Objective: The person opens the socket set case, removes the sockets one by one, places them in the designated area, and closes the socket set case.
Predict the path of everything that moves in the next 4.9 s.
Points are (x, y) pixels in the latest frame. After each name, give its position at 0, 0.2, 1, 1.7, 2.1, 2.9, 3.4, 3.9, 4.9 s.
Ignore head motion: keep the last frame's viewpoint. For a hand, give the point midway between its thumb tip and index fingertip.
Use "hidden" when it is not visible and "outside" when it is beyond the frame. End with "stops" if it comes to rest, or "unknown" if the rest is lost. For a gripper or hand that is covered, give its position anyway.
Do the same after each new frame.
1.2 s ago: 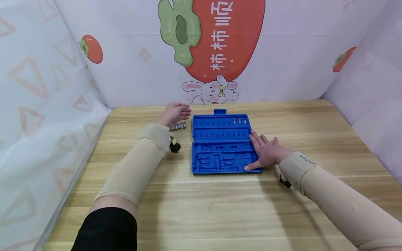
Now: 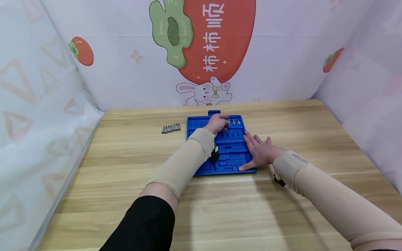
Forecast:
small silver socket: (229, 123) (228, 122) (217, 115) (186, 115) (167, 117) (157, 130) (159, 131) (160, 131) hidden
left hand: (230, 118) (229, 119) (217, 110) (185, 111) (165, 112) (157, 126) (159, 126) (159, 127) (194, 108)

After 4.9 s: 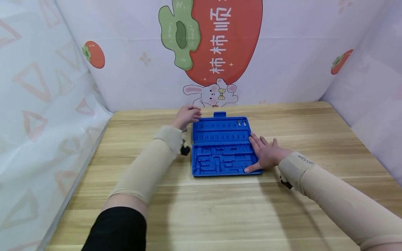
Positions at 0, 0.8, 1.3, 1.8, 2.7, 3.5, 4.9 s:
small silver socket: (239, 123) hidden hidden (242, 121) (240, 122) (228, 118) (178, 120)
left hand: (201, 109) (245, 116) (247, 119) (245, 118) (243, 122) (227, 111) (176, 115)

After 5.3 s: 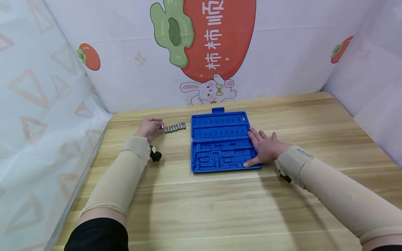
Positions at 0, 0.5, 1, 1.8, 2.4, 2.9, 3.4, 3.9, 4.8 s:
small silver socket: (244, 118) (244, 118) (244, 118) (244, 118) (244, 118) (244, 118) (244, 119) (244, 120) (208, 109)
left hand: (161, 121) (160, 125) (162, 126) (159, 122) (205, 101) (243, 110) (245, 113) (247, 116) (208, 106)

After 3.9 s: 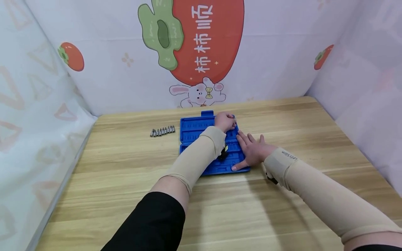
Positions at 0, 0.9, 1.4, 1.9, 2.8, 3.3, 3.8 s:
small silver socket: (234, 123) (197, 112) (168, 117) (145, 127) (147, 133) stops
left hand: (236, 119) (197, 109) (168, 114) (144, 122) (146, 129) (149, 131) (149, 132)

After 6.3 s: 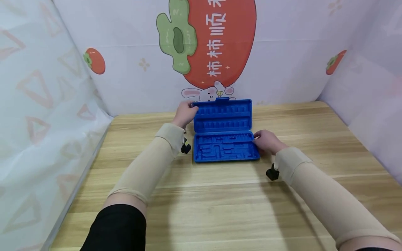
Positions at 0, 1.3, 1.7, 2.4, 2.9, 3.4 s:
left hand: (196, 104) (201, 137) (211, 139) (219, 133) (219, 132) (221, 135)
right hand: (255, 140) (249, 119) (226, 138) stops

